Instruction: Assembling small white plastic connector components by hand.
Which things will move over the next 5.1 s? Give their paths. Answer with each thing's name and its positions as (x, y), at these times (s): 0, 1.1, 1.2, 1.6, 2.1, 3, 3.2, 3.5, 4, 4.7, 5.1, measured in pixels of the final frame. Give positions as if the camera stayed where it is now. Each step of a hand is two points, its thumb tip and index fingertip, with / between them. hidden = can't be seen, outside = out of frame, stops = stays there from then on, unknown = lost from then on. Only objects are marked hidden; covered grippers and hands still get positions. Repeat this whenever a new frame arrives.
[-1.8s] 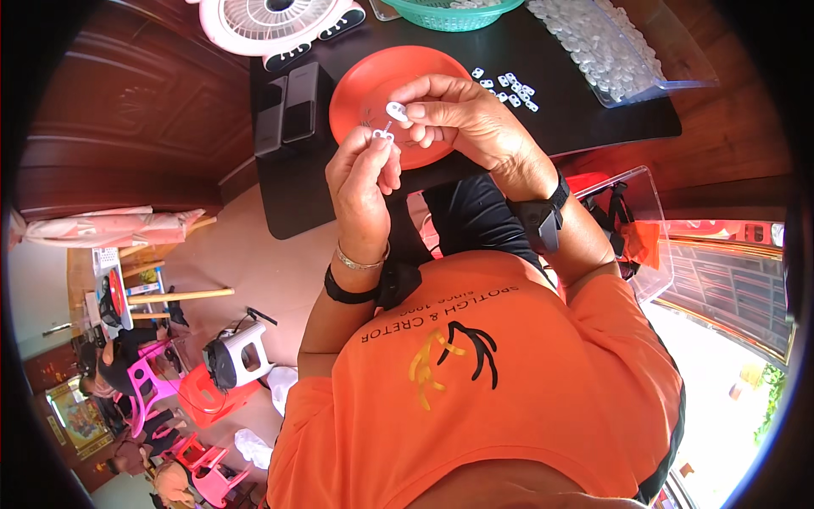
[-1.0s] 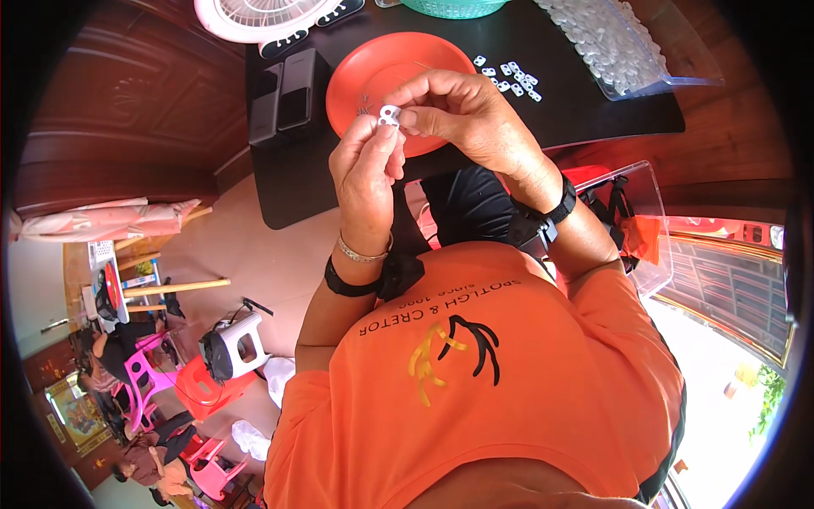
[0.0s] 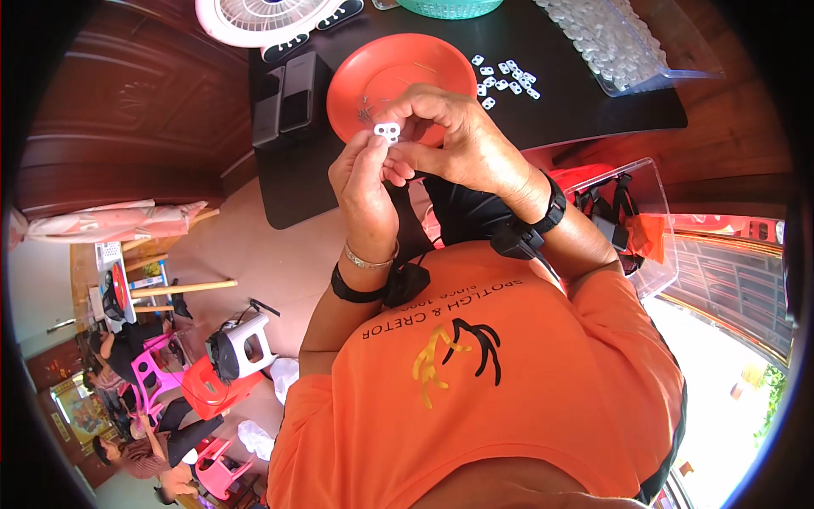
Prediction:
small white two-hole connector insert: (388, 137) (387, 159) (387, 160) hidden hidden hidden hidden hidden hidden hidden hidden
white oval connector shell: (387, 130) (386, 154) (386, 155) (387, 160) (389, 154) hidden hidden hidden hidden hidden hidden
left hand: (374, 135)/(397, 139) (363, 149)/(380, 171) (363, 151)/(379, 174) (363, 158)/(383, 167) (365, 151)/(387, 155) (355, 153)/(377, 165) (364, 152)/(383, 164) stops
right hand: (398, 150)/(387, 125) (382, 174)/(374, 147) (381, 175)/(373, 149) (381, 175)/(373, 157) (385, 169)/(383, 143) outside outside outside (478, 0)/outside outside (483, 60)/(480, 54)

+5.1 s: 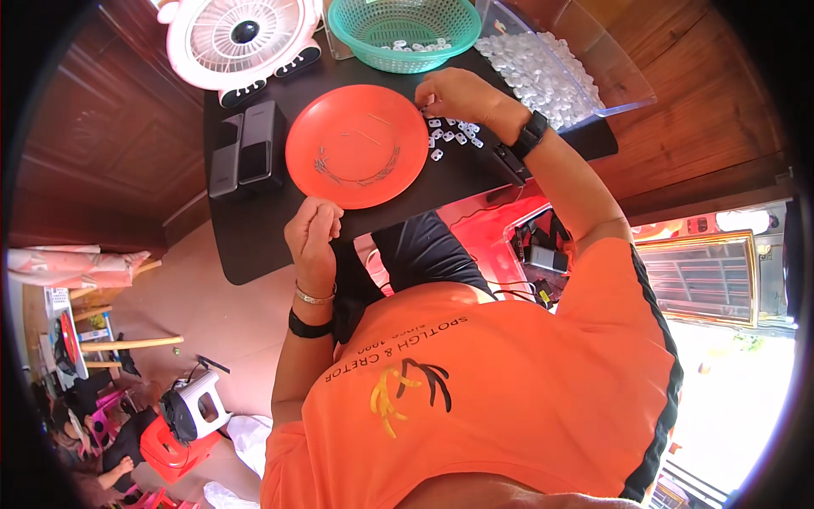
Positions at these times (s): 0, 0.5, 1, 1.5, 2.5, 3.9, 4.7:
left hand: (324, 207)/(338, 215) (344, 210)/(361, 211) (337, 219)/(352, 235) (317, 224)/(326, 234) (319, 220)/(329, 232) (341, 231)/(348, 244) (313, 216)/(317, 227)
right hand: (427, 111)/(425, 105) (396, 158)/(394, 155) (358, 226)/(352, 217) (357, 106)/(356, 100) (361, 107)/(361, 100) (338, 222)/(351, 226) (418, 49)/(420, 44)

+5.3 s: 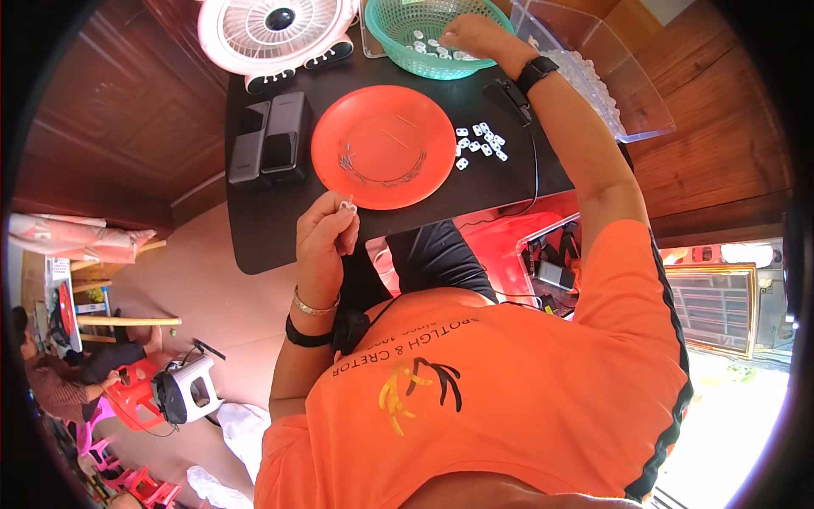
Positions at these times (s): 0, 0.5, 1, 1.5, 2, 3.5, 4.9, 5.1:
small white two-hole connector insert: (348, 207) (365, 215) (351, 225) (348, 219) (353, 221) (359, 226) hidden hidden
thin metal pin: (351, 200) (367, 206) (352, 216) (349, 211) (354, 213) hidden hidden hidden
white oval connector shell: hidden (400, 150) (356, 190) (351, 205) (355, 203) (359, 219) (608, 45) hidden
left hand: (344, 210)/(350, 221) (359, 218)/(364, 234) (346, 230)/(354, 239) (342, 221)/(355, 233) (348, 225)/(355, 239) (351, 222)/(367, 225) (329, 217)/(354, 224) (335, 217)/(359, 226)
right hand: (443, 41)/(453, 42) (394, 145)/(383, 141) (369, 189)/(349, 184) (361, 207)/(349, 196) (371, 202)/(356, 191) (368, 240)/(362, 215) (598, 33)/(608, 5) (524, 32)/(524, 20)

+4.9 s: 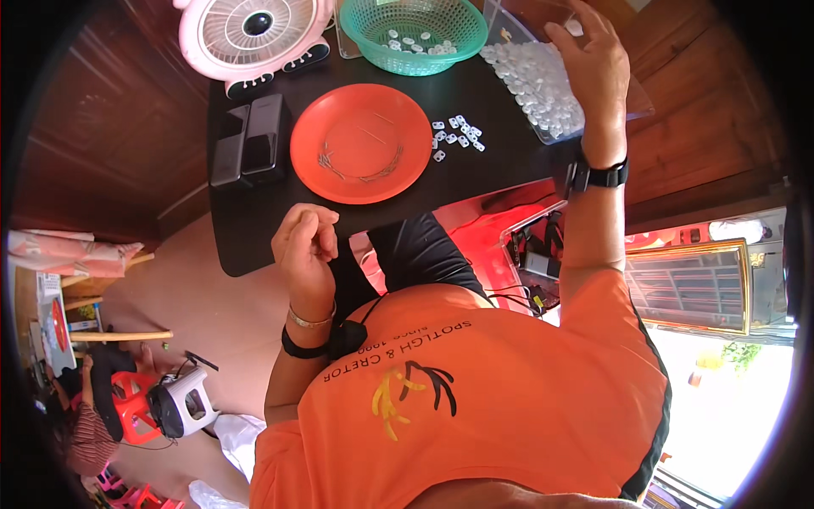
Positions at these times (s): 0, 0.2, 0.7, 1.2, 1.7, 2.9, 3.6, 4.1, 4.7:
small white two-hole connector insert: hidden hidden hidden (388, 163) (343, 224) (310, 210) (345, 192) (364, 159) (335, 151)
left hand: (307, 214)/(332, 220) (313, 214)/(337, 222) (320, 215)/(341, 224) (346, 214)/(366, 220) (335, 226)/(351, 232) (304, 210)/(315, 223) (343, 195)/(345, 200) (359, 163)/(366, 167) (327, 156)/(342, 166)
right hand: (563, 16)/outside (489, 21)/(489, 10) (439, 121)/(436, 114) (397, 165)/(390, 161) (354, 229)/(346, 222) (351, 134)/(349, 127) (357, 129)/(373, 143) (355, 145)/(363, 164) (364, 148)/(365, 152)

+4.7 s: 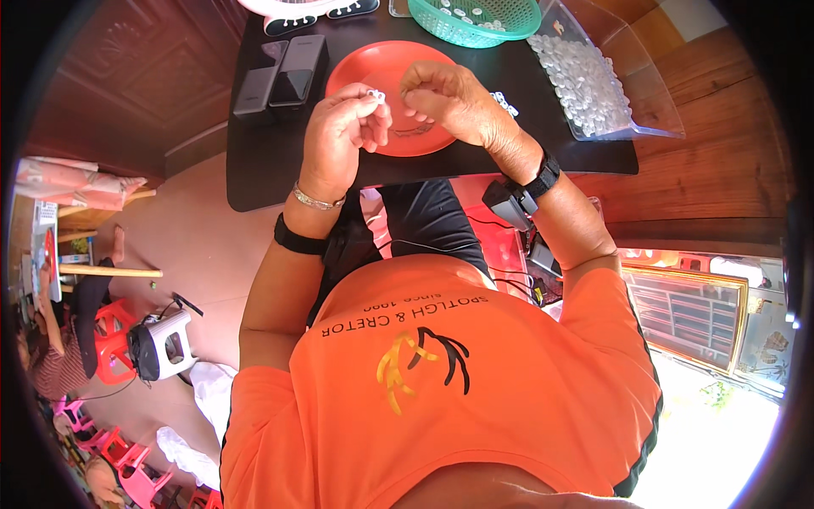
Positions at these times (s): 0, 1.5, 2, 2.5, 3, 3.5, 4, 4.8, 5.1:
small white two-hole connector insert: (376, 95) (327, 146) (333, 161) (370, 136) (381, 137) (370, 148) (361, 157) (370, 160) (374, 164)
thin metal pin: hidden hidden hidden hidden (382, 131) (372, 140) (363, 148) (374, 153) (378, 157)
left hand: (367, 99)/(381, 112) (323, 147)/(338, 159) (330, 163)/(342, 175) (363, 136)/(373, 151) (379, 139)/(385, 155) (383, 151)/(389, 166) (355, 157)/(357, 177) (368, 160)/(370, 174) (369, 163)/(372, 178)
right hand: (405, 100)/(404, 106) (388, 118)/(380, 115) (396, 111)/(390, 102) (400, 93)/(399, 106) (386, 122)/(383, 130) (387, 139)/(391, 145) (502, 85)/(500, 82) (465, 16)/(472, 13) (463, 23)/(471, 18)

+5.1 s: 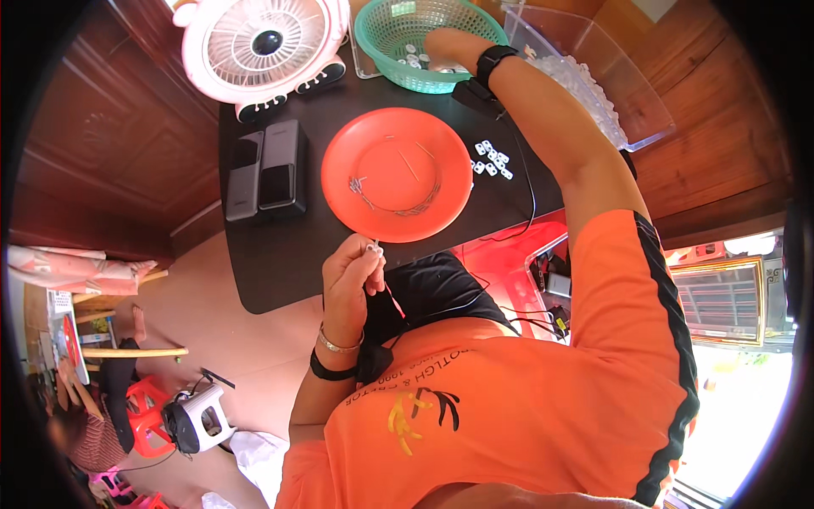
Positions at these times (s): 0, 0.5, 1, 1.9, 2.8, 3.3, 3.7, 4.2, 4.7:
small white two-hole connector insert: (375, 249) (374, 242) (406, 256) (395, 266) (394, 267) (398, 275) (398, 277) hidden hidden
thin metal pin: (378, 242) (377, 232) (407, 245) (398, 257) hidden hidden hidden hidden hidden
white oval connector shell: hidden (431, 57) (410, 226) (405, 248) (398, 262) (398, 267) (397, 271) (516, 166) (624, 69)
left hand: (370, 250)/(376, 264) (370, 241)/(378, 258) (402, 258)/(413, 268) (390, 269)/(395, 285) (391, 271)/(397, 288) (386, 267)/(400, 272) (380, 266)/(395, 275) (372, 271)/(388, 290) (359, 267)/(384, 272)
right hand: (433, 65)/(440, 58) (438, 58)/(426, 47) (422, 227)/(406, 206) (422, 247)/(411, 236) (408, 272)/(400, 258) (404, 292)/(400, 266) (397, 286)/(394, 262) (392, 288)/(387, 274) (608, 61)/(629, 27)

